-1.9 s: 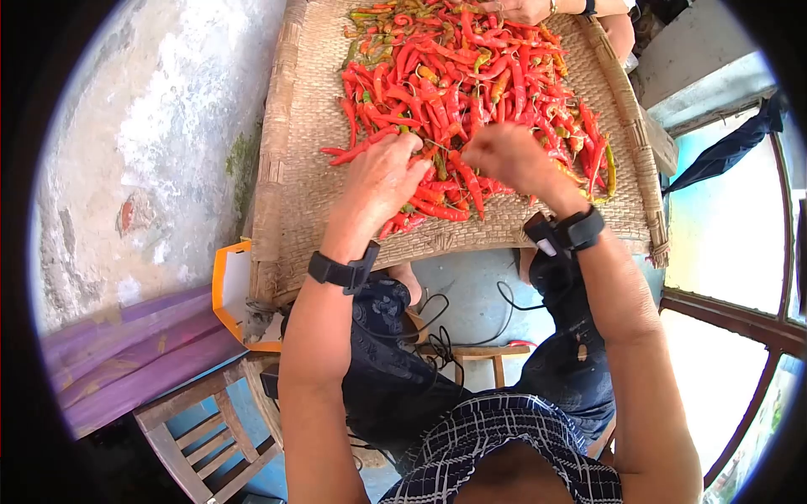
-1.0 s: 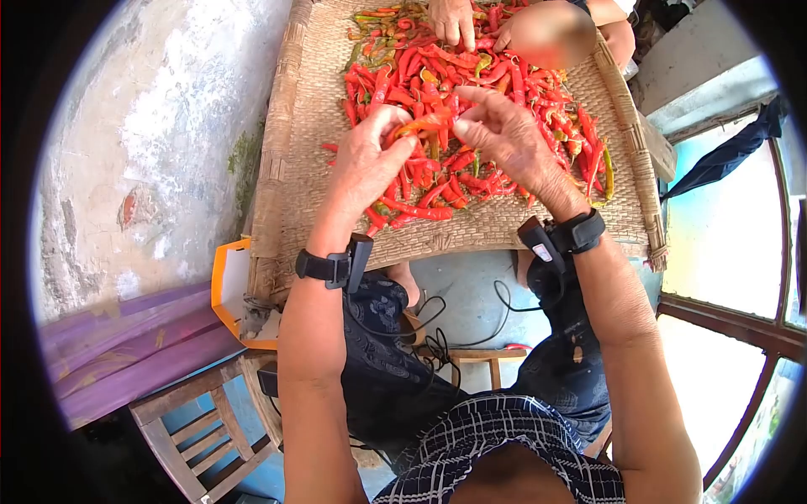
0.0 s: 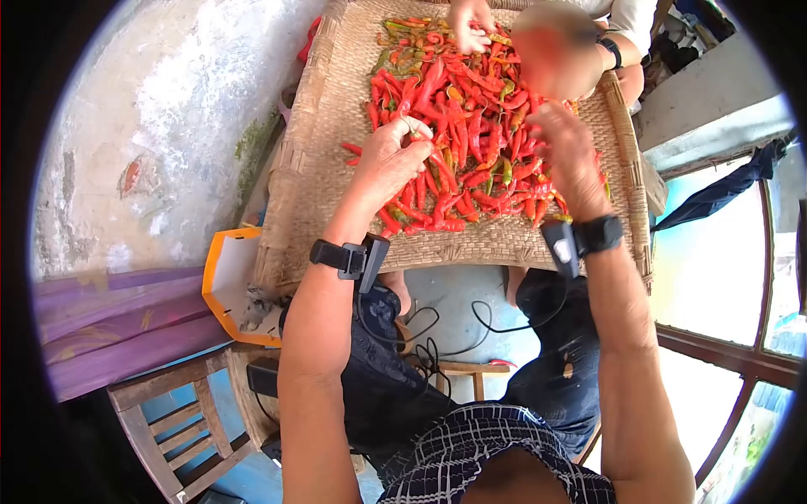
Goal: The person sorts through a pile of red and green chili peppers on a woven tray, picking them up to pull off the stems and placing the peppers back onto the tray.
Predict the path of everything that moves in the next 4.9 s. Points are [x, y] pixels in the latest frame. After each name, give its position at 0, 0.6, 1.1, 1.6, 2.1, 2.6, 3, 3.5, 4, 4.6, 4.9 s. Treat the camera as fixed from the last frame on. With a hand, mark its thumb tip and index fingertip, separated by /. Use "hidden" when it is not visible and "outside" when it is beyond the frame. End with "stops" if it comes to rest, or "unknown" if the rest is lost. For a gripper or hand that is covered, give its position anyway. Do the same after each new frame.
red chili: [474, 134] [498, 128] [564, 116] hidden hidden hidden hidden hidden hidden hidden hidden
red chili: hidden hidden hidden hidden hidden [398, 148] [420, 145] [474, 102] hidden hidden hidden
broad red chili: hidden hidden hidden hidden hidden hidden hidden hidden hidden [458, 121] [445, 179]
slim red chili: hidden hidden hidden hidden hidden hidden hidden hidden hidden [425, 143] [429, 169]
left hand: [427, 146]/[427, 138] [448, 171]/[448, 143] [448, 148]/[445, 146] [435, 145]/[442, 141] [424, 140]/[428, 139] [383, 163]/[372, 140] [406, 152]/[405, 141] [405, 151]/[396, 140] [419, 184]/[408, 172] [405, 137]/[414, 139] [417, 144]/[421, 144]
right hand: [538, 106]/[532, 105] [493, 147]/[490, 159] [555, 133]/[545, 135] [505, 125]/[515, 105] [462, 179]/[468, 184] [508, 124]/[495, 130] [446, 170]/[450, 155] [471, 138]/[475, 148] [440, 181]/[441, 169] [457, 154]/[457, 130] [438, 196]/[441, 197]

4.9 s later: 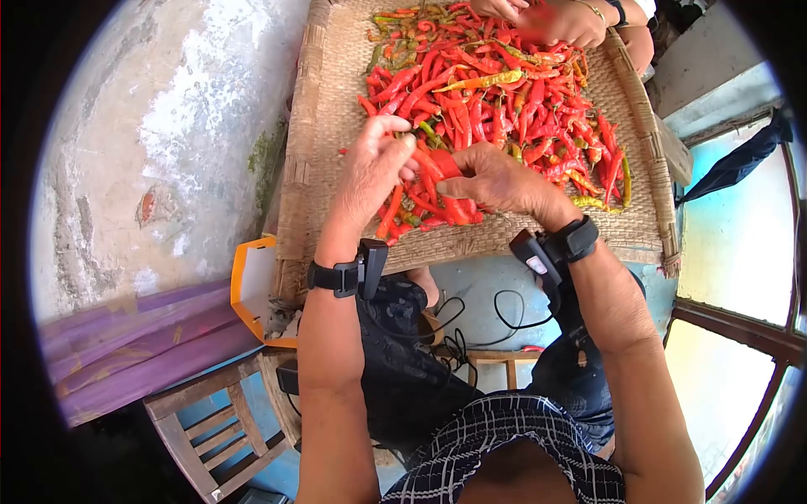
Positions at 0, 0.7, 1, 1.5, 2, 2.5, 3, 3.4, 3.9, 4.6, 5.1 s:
orange and green mottled chili: hidden hidden [421, 213] [405, 174] [417, 140] [401, 139] [389, 133] [427, 134] [422, 138] [413, 144] [396, 140]
red chili: hidden hidden [433, 163] [446, 115] [445, 141] hidden hidden hidden hidden hidden hidden
left hand: [409, 140]/[415, 139] [413, 168]/[394, 141] [426, 159]/[417, 136] [393, 130]/[390, 110] [429, 135]/[430, 129] [403, 118]/[403, 105] [404, 130]/[408, 129] [433, 127]/[448, 123] [444, 187]/[415, 159] [424, 146]/[420, 119] [406, 134]/[406, 123]
right hand: [441, 190]/[446, 190] [445, 169]/[443, 162] [437, 161]/[430, 161] [439, 140]/[437, 114] [428, 159]/[423, 153] [501, 81]/[489, 86] [471, 117]/[471, 122] [424, 159]/[424, 156] [488, 168]/[494, 159] [435, 147]/[432, 123] [486, 114]/[476, 96]

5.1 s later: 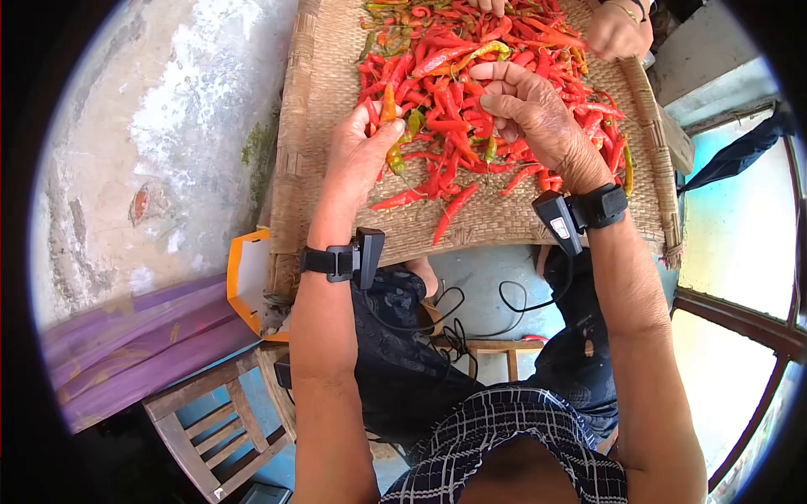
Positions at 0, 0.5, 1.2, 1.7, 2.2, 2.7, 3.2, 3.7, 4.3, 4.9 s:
orange and green mottled chili: [390, 126] [405, 141] [418, 162] [414, 161] [422, 163] [412, 157] [414, 160] [421, 160] [409, 167] [396, 174]
left hand: [400, 120]/[400, 108] [404, 132]/[403, 131] [436, 148]/[440, 121] [432, 140]/[433, 132] [442, 145]/[444, 142] [429, 143]/[431, 131] [425, 142]/[427, 136] [436, 142]/[441, 134] [438, 168]/[416, 150] [424, 151]/[423, 141]
right hand: [483, 97]/[473, 79] [457, 130]/[471, 89] [442, 138]/[448, 147] [483, 97]/[496, 107] [464, 146]/[457, 122] [497, 81]/[496, 91] [471, 148]/[480, 143] [436, 157]/[441, 152] [475, 162]/[462, 142] [482, 114]/[476, 103]

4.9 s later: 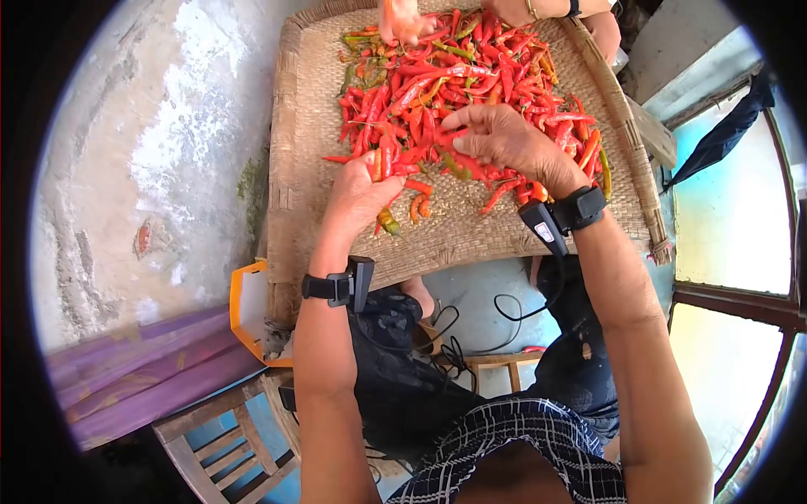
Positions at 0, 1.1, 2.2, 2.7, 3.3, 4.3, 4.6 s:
orange and green mottled chili: [380, 202] [375, 214] [370, 208] [368, 208] [391, 204] [403, 202] [412, 205]
left hand: [403, 178]/[402, 168] [398, 192]/[399, 178] [382, 178]/[371, 174] [382, 178]/[372, 171] [412, 184]/[405, 172] [420, 182]/[421, 175] [431, 190]/[423, 184]
right hand: [452, 138]/[448, 128] [465, 168]/[465, 160] [470, 98]/[475, 88] [446, 203]/[445, 191] [454, 141]/[458, 122] [494, 138]/[499, 142] [538, 95]/[538, 88]

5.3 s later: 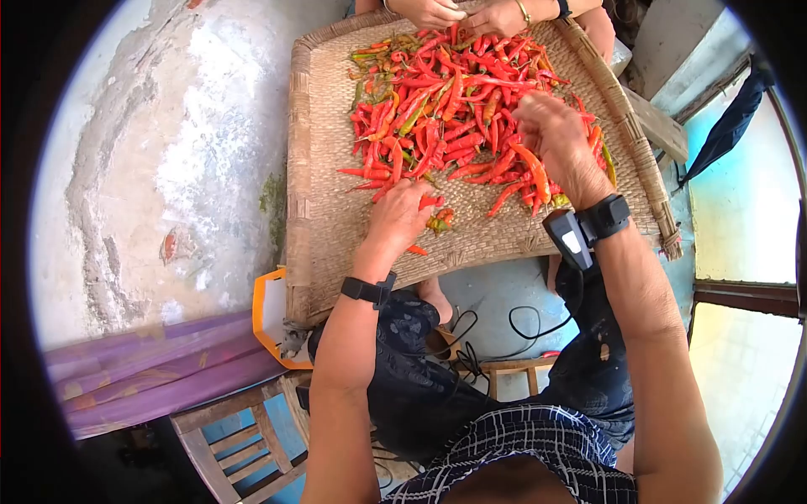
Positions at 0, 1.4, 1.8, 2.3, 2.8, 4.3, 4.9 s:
orange and green mottled chili: [426, 217] [389, 257] [389, 235] [413, 226] [417, 231] [440, 242] hidden
short orange-red chili: [415, 249] [418, 229] [403, 197] [425, 186] [431, 191] [451, 205] [438, 192]
wrinkled yellow-green chili: hidden [572, 199] [572, 199] [572, 199] [572, 199] [572, 199] [465, 223]
left hand: [430, 206]/[428, 192] [402, 234]/[408, 219] [400, 210]/[393, 200] [422, 202]/[412, 188] [426, 204]/[418, 195] [450, 217]/[443, 203] [430, 198]/[425, 170]
right hand: [525, 95]/[517, 97] [458, 214]/[444, 203] [460, 202]/[457, 195] [477, 162]/[466, 141] [470, 182]/[466, 167] [586, 130]/[611, 112] [451, 165]/[464, 134]

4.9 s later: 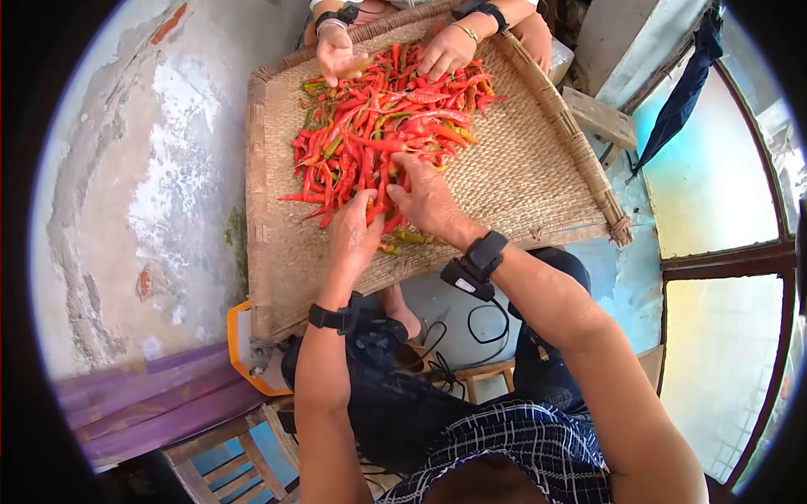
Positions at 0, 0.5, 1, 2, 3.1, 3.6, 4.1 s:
left hand: [378, 216]/[372, 191] [372, 220]/[363, 201] [369, 221]/[363, 205] [377, 223]/[376, 214] [372, 229]/[373, 220] stops
right hand: [394, 184]/[404, 153] [436, 156]/[435, 124] [429, 140]/[411, 108] [450, 153]/[449, 144] [448, 154]/[440, 125] [472, 97]/[467, 100] [469, 176]/[468, 161]

